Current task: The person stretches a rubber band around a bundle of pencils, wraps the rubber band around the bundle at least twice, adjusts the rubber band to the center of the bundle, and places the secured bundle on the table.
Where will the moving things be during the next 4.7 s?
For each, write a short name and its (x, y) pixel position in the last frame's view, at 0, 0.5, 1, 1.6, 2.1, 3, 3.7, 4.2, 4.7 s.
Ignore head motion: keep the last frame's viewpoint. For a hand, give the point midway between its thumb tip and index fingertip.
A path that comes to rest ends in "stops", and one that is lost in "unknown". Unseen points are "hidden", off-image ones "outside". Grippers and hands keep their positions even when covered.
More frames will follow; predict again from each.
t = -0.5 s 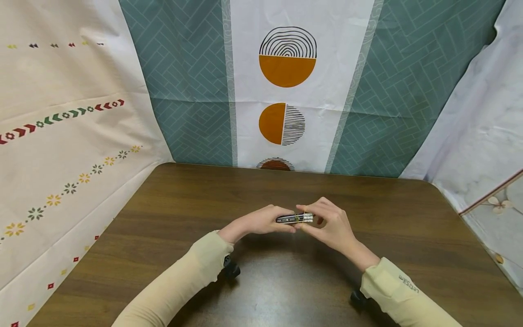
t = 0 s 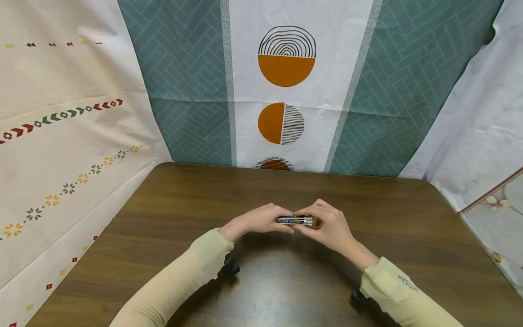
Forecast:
bundle of dark pencils: (284, 221) (284, 217) (292, 217) (292, 217) (294, 217) (296, 218) (299, 219) stops
yellow rubber band: (295, 220) (299, 218) (311, 218) stops
left hand: (292, 232) (288, 228) (279, 220) (280, 215) (282, 216) (284, 217) (286, 219) stops
right hand: (293, 222) (298, 221) (312, 221) (312, 222) (312, 222) (308, 219) (312, 223) (304, 223) (311, 224)

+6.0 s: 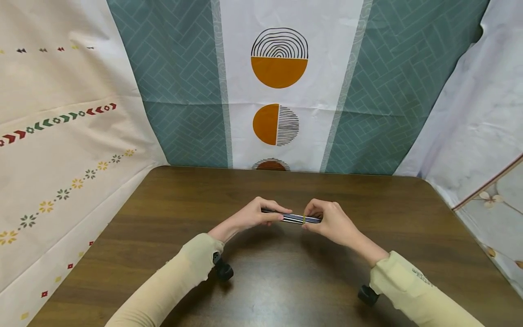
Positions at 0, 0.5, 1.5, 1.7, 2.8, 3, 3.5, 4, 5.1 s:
yellow rubber band: (304, 219) (301, 216) (295, 216) (295, 216) (297, 209) (299, 210) (300, 209) (299, 210) (300, 213)
left hand: (284, 216) (284, 213) (280, 214) (279, 215) (275, 206) (276, 206) (277, 204) (277, 206) (276, 212)
right hand: (301, 222) (297, 219) (309, 221) (310, 221) (317, 214) stops

